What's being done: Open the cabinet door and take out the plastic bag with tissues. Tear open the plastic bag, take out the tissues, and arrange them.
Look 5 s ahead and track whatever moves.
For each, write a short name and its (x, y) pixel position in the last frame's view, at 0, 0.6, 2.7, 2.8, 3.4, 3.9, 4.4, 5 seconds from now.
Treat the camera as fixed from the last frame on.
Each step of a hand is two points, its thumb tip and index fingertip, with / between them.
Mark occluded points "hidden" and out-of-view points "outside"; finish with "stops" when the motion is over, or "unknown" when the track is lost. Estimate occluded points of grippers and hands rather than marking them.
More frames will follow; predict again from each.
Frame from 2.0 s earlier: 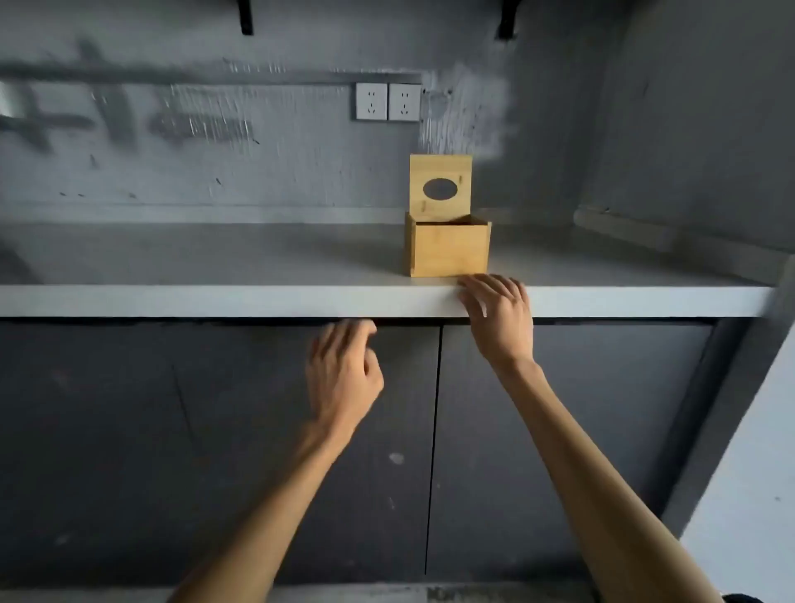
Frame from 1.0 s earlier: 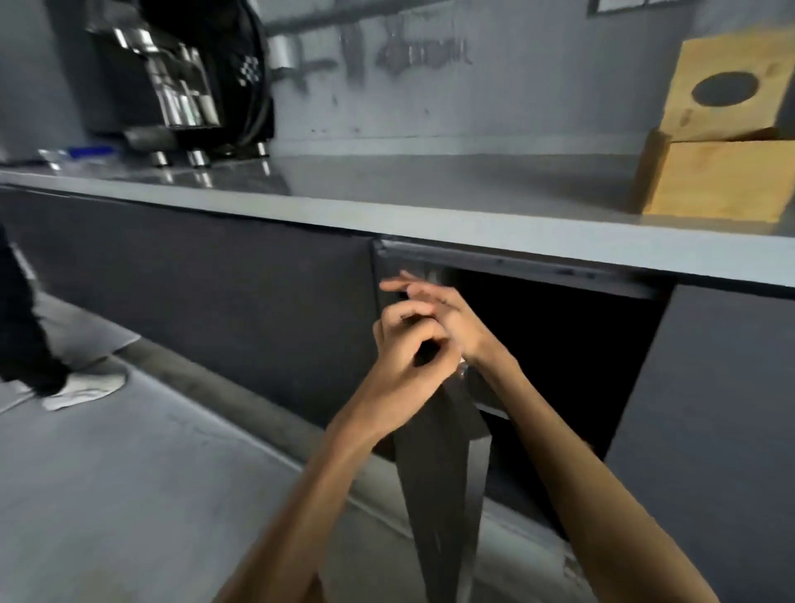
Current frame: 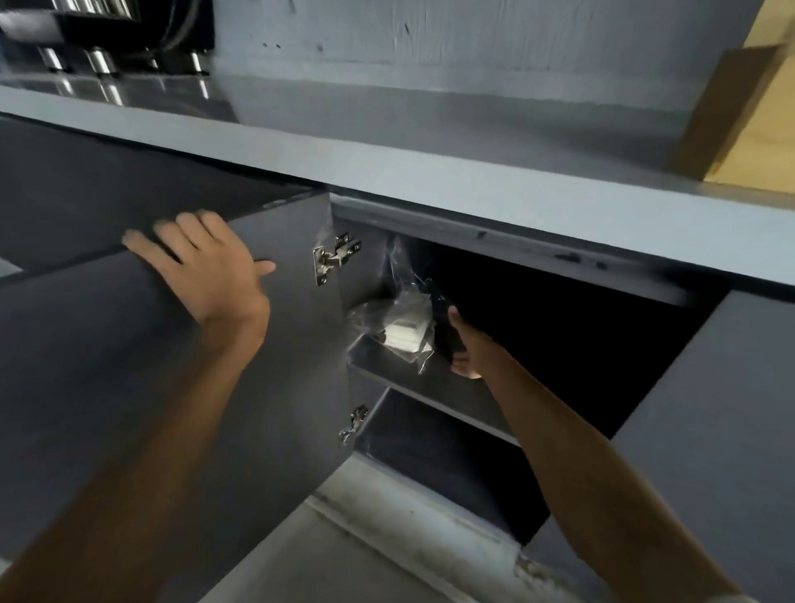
dark gray cabinet door: (193, 410) (162, 412) hidden (452, 354) (374, 294) (374, 294) (374, 294) hidden
clear plastic bag: (400, 317) (392, 311) outside outside hidden hidden hidden outside
stack of white tissues: (407, 323) (385, 320) outside outside hidden hidden hidden hidden
stack of white tissues: (405, 339) (382, 331) outside outside hidden hidden hidden hidden
right hand: (440, 309)/(454, 338) (405, 319)/(418, 329) outside outside unknown

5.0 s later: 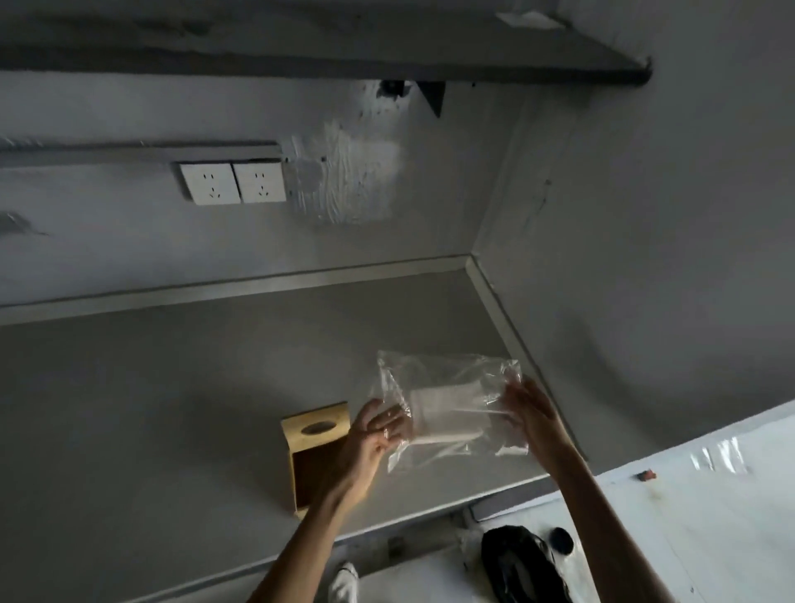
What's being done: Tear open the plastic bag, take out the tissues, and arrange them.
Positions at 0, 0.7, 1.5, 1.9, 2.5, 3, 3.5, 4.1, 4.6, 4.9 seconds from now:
clear plastic bag: (450, 408) (442, 439) (453, 417) (467, 392) (478, 370) (459, 373) (452, 373) (457, 365) (463, 339) (476, 350)
stack of white tissues: (445, 410) (439, 445) (452, 447) (467, 437) (461, 406) (452, 410) (456, 409) (459, 406) (466, 378) (475, 389)
stack of white tissues: (447, 420) (441, 452) (450, 451) (459, 419) (453, 391) (442, 397) (448, 393) (450, 392) (462, 361) (480, 381)
left hand: (386, 442)/(390, 408) (403, 466)/(397, 472) (392, 380)/(393, 384) (419, 351)/(414, 355) (424, 354)/(415, 353) (409, 355)/(412, 351) (402, 356)/(408, 352) (409, 347)/(411, 349) (386, 318)/(379, 322) (465, 324)/(463, 350)
right hand: (499, 392)/(504, 397) (489, 456)/(488, 453) (491, 368)/(491, 370) (516, 355)/(511, 352) (452, 356)/(446, 345) (412, 365)/(424, 360) (442, 304)/(441, 301) (465, 308)/(456, 277) (469, 303)/(470, 312) (470, 311)/(466, 326)

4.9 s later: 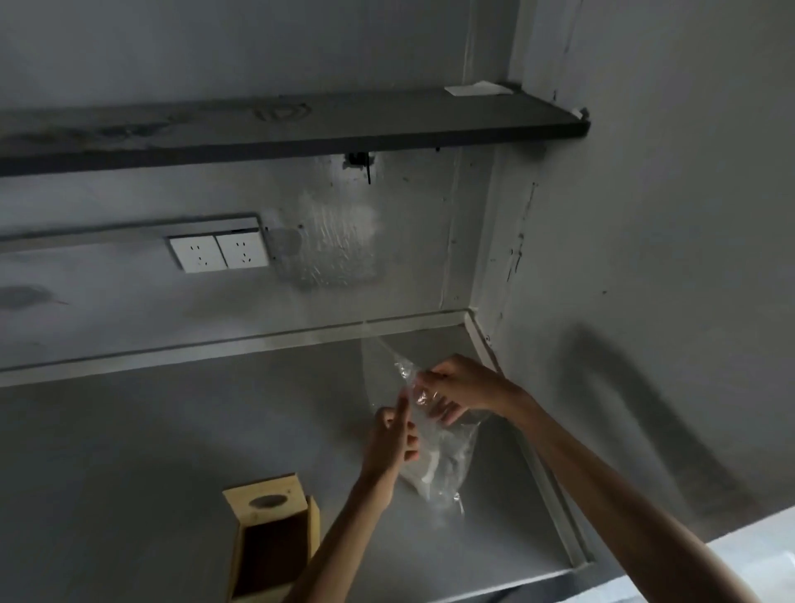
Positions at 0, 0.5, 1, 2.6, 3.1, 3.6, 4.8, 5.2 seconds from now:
clear plastic bag: (425, 423) (413, 424) (417, 418) (429, 445) (438, 443) (448, 473) (443, 507) (463, 507)
stack of white tissues: (422, 470) (404, 471) (402, 468) hidden hidden (399, 474) (406, 485) (405, 484)
stack of white tissues: (429, 460) (416, 459) (414, 456) hidden hidden (417, 478) (410, 489) (409, 490)
left hand: (412, 393)/(411, 423) (367, 441)/(371, 459) (357, 402)/(353, 429) (393, 455)/(384, 477) (408, 458)/(397, 476) (367, 462)/(357, 454) (379, 470)/(380, 459) unknown
right hand: (417, 378)/(418, 395) (468, 375)/(476, 399) (471, 348)/(483, 368) unknown

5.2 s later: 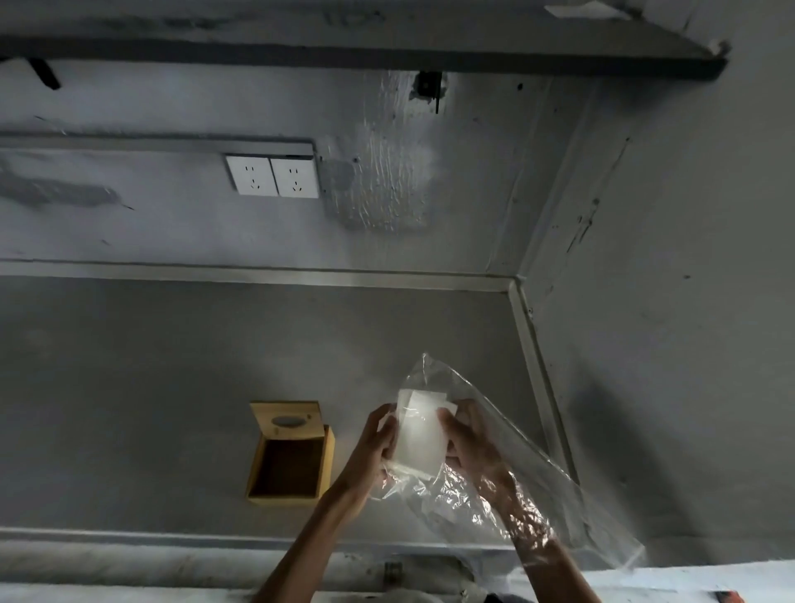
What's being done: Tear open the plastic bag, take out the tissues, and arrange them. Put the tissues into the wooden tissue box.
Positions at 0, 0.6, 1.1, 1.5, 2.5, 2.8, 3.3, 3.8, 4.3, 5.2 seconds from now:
clear plastic bag: (472, 466) (458, 453) (310, 347) (227, 353) (175, 368) stops
stack of white tissues: (420, 433) (426, 433) (351, 354) (374, 333) (405, 403) (420, 426) (421, 437) (426, 446) (426, 505) (425, 512)
stack of white tissues: (422, 439) (419, 443) (320, 362) (342, 336) (395, 404) (407, 429) (421, 440) (424, 428) (424, 438) (424, 438)
right hand: (438, 413)/(443, 410) (416, 430)/(409, 418) (323, 355)/(326, 344) (340, 328)/(345, 315) (390, 383)/(417, 360) (434, 410)/(447, 387) (436, 431)/(452, 429) (444, 454)/(446, 437) (446, 516)/(449, 471) (430, 531)/(448, 482)

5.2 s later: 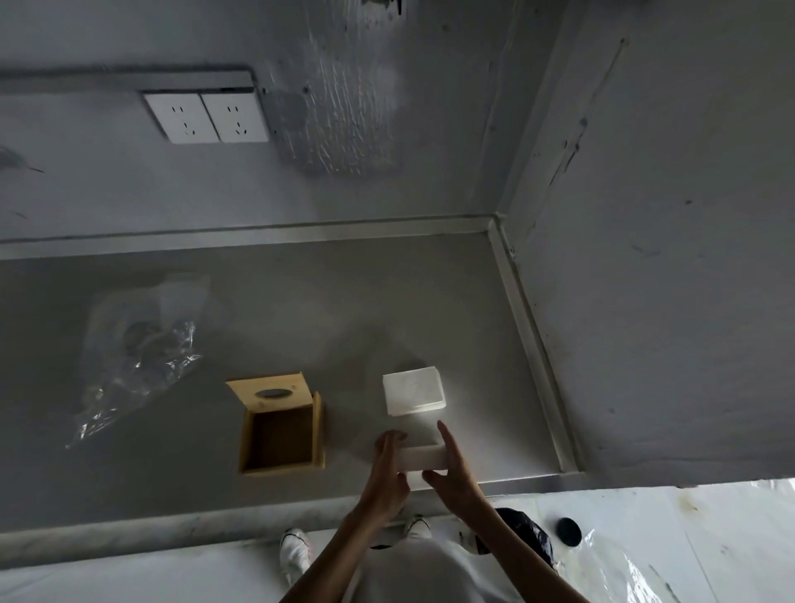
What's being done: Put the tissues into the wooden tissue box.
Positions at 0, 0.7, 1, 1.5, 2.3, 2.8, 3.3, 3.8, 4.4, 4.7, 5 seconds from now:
stack of white tissues: (421, 459) (377, 459) (290, 445) (296, 442) (294, 446) (281, 445) stops
stack of white tissues: (414, 390) (414, 390) (414, 390) (414, 390) (414, 390) (414, 390) (410, 392) (413, 393) (415, 410) stops
left hand: (397, 472)/(403, 436) (344, 446)/(340, 433) (234, 469)/(239, 438) (235, 468)/(245, 442) (238, 459)/(250, 442) (246, 450)/(238, 427) (378, 387)/(376, 391) (400, 396)/(396, 387) (389, 428)/(386, 384) (395, 426)/(394, 388) (397, 434)/(397, 386)
right hand: (428, 478)/(441, 430) (382, 440)/(367, 430) (283, 421)/(269, 406) (282, 420)/(280, 416) (267, 457)/(275, 426) (259, 449)/(264, 423) (425, 380)/(438, 376) (429, 398)/(424, 387) (436, 423)/(429, 396) (436, 428)/(435, 390) (432, 431)/(444, 386)

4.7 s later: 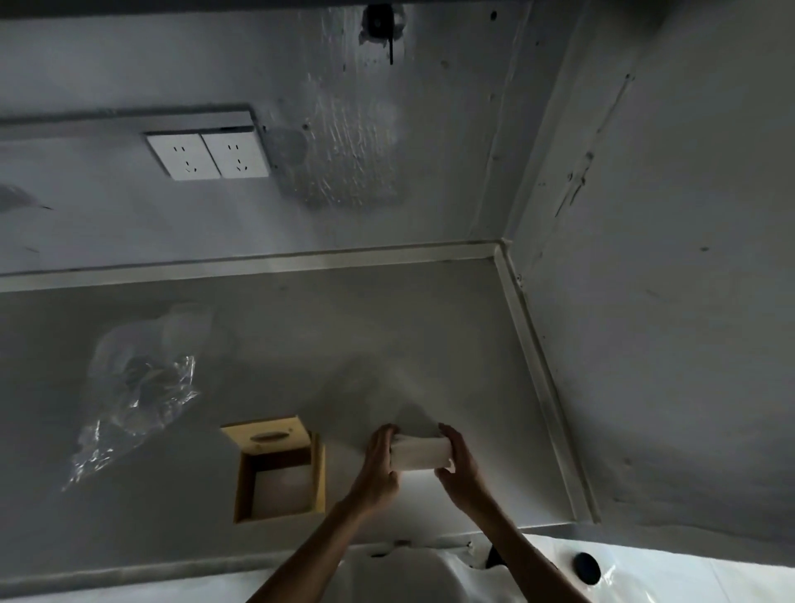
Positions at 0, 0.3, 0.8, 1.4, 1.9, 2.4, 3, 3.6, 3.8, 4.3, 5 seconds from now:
stack of white tissues: (420, 453) (420, 451) (416, 444) (405, 469) (286, 479) (290, 487) (290, 487) (288, 485) stops
left hand: (397, 469)/(397, 427) (399, 477)/(400, 424) (411, 456)/(398, 429) (363, 464)/(353, 439) (238, 484)/(247, 444) (219, 505)/(243, 442) (246, 482)/(243, 448) (260, 504)/(259, 479) (257, 501)/(259, 476) (251, 493)/(256, 458) (270, 492)/(267, 473)
right hand: (440, 471)/(440, 429) (437, 474)/(449, 425) (431, 463)/(434, 408) (407, 462)/(394, 429) (283, 471)/(266, 442) (280, 478)/(273, 460) (273, 495)/(264, 464) (309, 491)/(303, 463) (304, 486)/(303, 467) (291, 488)/(300, 456) (279, 484)/(286, 468)

